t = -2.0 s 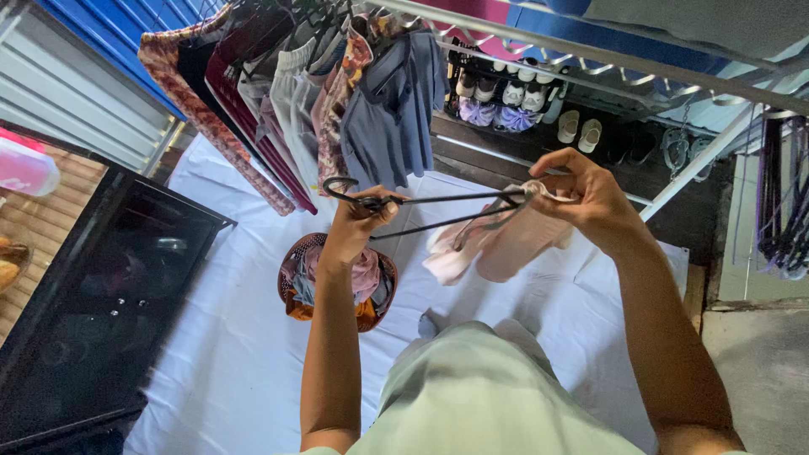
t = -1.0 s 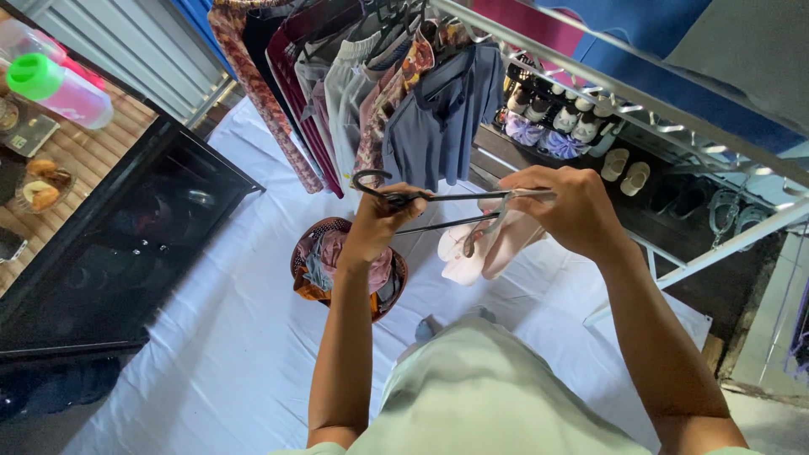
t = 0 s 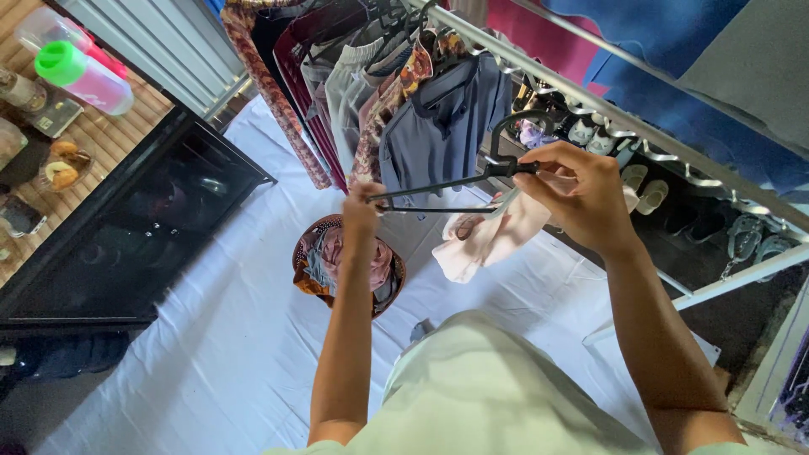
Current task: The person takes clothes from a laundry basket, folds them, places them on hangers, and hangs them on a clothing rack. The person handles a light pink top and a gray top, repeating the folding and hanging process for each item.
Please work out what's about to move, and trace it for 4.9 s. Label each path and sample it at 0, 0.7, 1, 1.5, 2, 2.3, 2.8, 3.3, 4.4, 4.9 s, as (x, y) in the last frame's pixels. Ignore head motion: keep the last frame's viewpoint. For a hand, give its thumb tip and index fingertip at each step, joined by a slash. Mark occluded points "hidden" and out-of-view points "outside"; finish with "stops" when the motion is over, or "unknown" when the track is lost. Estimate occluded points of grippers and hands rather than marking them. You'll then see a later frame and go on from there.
black plastic hanger: (506, 174) (536, 173) (541, 168) (551, 160) (555, 149) (537, 155) (519, 143) (463, 128) (461, 152) (459, 159)
light pink top with gray trim: (499, 230) (510, 227) (509, 220) (498, 212) (500, 228) (506, 229) (493, 213) (471, 212) (474, 232) (448, 233)
left hand: (377, 186)/(384, 188) (410, 204)/(411, 193) (411, 207)/(415, 199) (404, 191)/(412, 186) (409, 194)/(411, 174) (423, 188)/(434, 178) (413, 183)/(418, 175) (369, 177)/(366, 168) (390, 210)/(393, 191) (380, 209)/(380, 201)
right hand: (518, 176)/(522, 164) (544, 174)/(547, 164) (551, 162)/(552, 158) (563, 164)/(569, 143) (571, 158)/(580, 130) (545, 155)/(551, 143) (546, 145)/(549, 132) (588, 143)/(583, 140) (572, 158)/(570, 152) (521, 165)/(522, 150)

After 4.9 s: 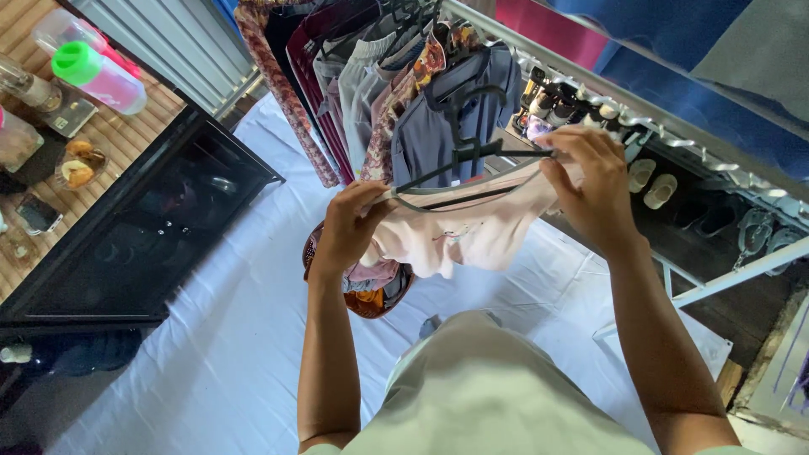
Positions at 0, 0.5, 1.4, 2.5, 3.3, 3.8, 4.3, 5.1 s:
black plastic hanger: (477, 153) (456, 126) (374, 110) (489, 133) (481, 94) (496, 97) stops
light pink top with gray trim: (465, 227) (444, 220) (408, 205) (450, 223) (440, 166) (450, 173) (468, 168) (455, 154)
left hand: (397, 203)/(397, 195) (358, 195)/(358, 181) (290, 192)/(295, 190) (347, 236)/(357, 230) (386, 204)/(387, 206) (403, 206)/(400, 207) (410, 223)/(405, 228) (309, 284)/(315, 285)
right hand: (540, 159)/(540, 145) (536, 158)/(557, 138) (575, 158)/(598, 147) (470, 133)/(469, 132) (479, 67)/(478, 70) (489, 69)/(486, 72) (485, 100)/(492, 92) (354, 226)/(352, 224)

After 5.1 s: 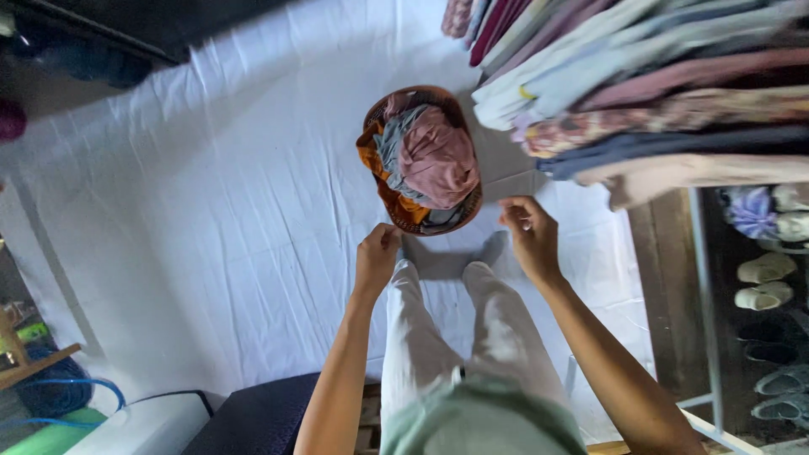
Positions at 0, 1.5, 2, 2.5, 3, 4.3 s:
dusty pink ribbed top: (436, 157) (440, 174) (442, 197) (430, 216) (426, 196) (384, 217)
left hand: (398, 234)/(402, 237) (435, 203)/(440, 201) (466, 238)/(469, 237) (423, 229)/(433, 227) (434, 275)/(456, 258) (277, 342)/(297, 309)
right hand: (504, 212)/(501, 206) (440, 214)/(445, 208) (452, 219)/(448, 203) (472, 247)/(466, 206) (487, 254)/(486, 235) (343, 320)/(358, 289)

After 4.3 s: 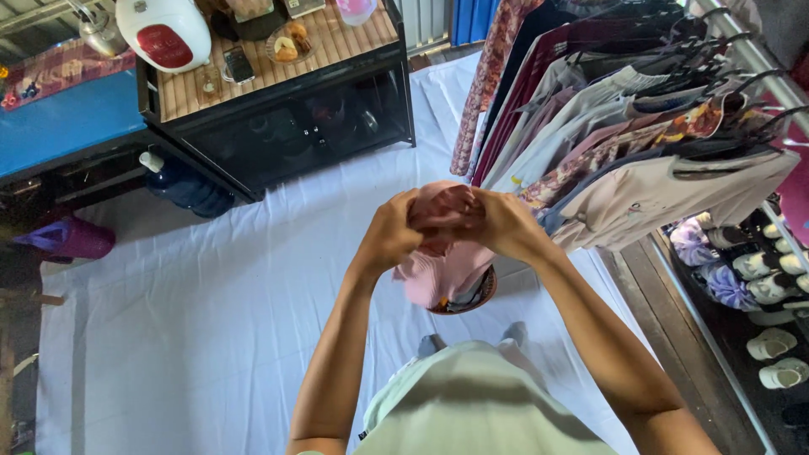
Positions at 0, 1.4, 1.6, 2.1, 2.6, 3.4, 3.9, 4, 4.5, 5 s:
dusty pink ribbed top: (442, 243) (441, 249) (448, 248) (456, 245) (459, 225) (483, 211) (480, 213) (473, 218) (456, 234) (444, 246)
left hand: (412, 240)/(429, 214) (415, 228)/(417, 220) (427, 236)/(428, 224) (438, 231)/(434, 220) (457, 211)/(444, 191) (483, 200)/(461, 181) (452, 186)/(452, 191) (439, 186)/(441, 200) (422, 203)/(421, 214) (426, 223)/(409, 210)
right hand: (451, 233)/(460, 215) (466, 250)/(464, 240) (469, 235)/(457, 207) (466, 221)/(460, 207) (480, 221)/(469, 202) (498, 204)/(492, 185) (491, 194)/(494, 194) (490, 203)/(488, 198) (475, 216)/(468, 210) (451, 229)/(433, 213)

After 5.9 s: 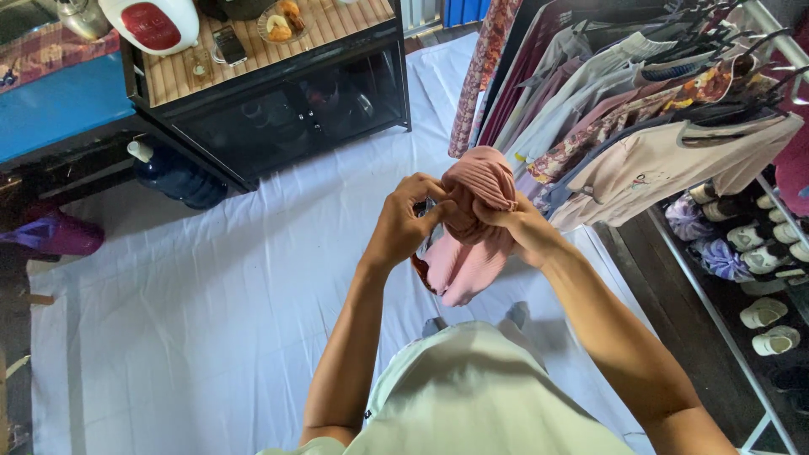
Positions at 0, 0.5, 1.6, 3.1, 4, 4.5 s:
dusty pink ribbed top: (475, 221) (500, 199) (507, 188) (452, 222) (471, 217) (467, 209)
left hand: (456, 209)/(452, 208) (299, 168)/(295, 175) (373, 186)/(371, 171) (418, 165)/(399, 147) (434, 194)/(462, 186) (446, 205)/(476, 191)
right hand: (477, 208)/(469, 194) (543, 143)/(538, 147) (532, 135)/(538, 160) (523, 174)/(510, 160) (516, 195)/(506, 183) (495, 203)/(492, 170)

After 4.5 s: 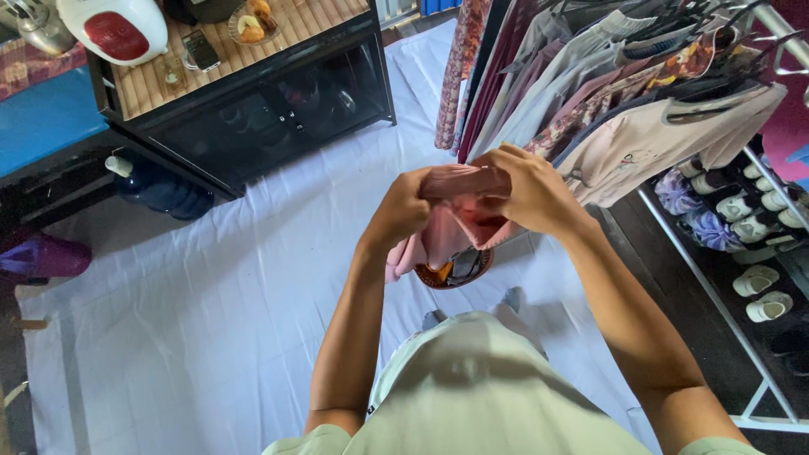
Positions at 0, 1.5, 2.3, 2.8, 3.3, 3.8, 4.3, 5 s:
dusty pink ribbed top: (453, 212) (497, 170) (474, 215) (445, 218) (428, 218) (428, 211) (430, 204) (440, 206)
left hand: (431, 211)/(460, 195) (485, 164)/(475, 162) (487, 191)/(468, 177) (433, 196)/(424, 188) (417, 200)/(408, 183) (407, 190)/(397, 194) (411, 189)/(403, 197) (417, 190)/(407, 201)
right hand: (481, 204)/(476, 171) (518, 149)/(493, 124) (502, 188)/(485, 169) (468, 217)/(451, 185) (448, 211)/(424, 181) (446, 199)/(426, 173) (444, 196)/(435, 186) (453, 203)/(445, 175)

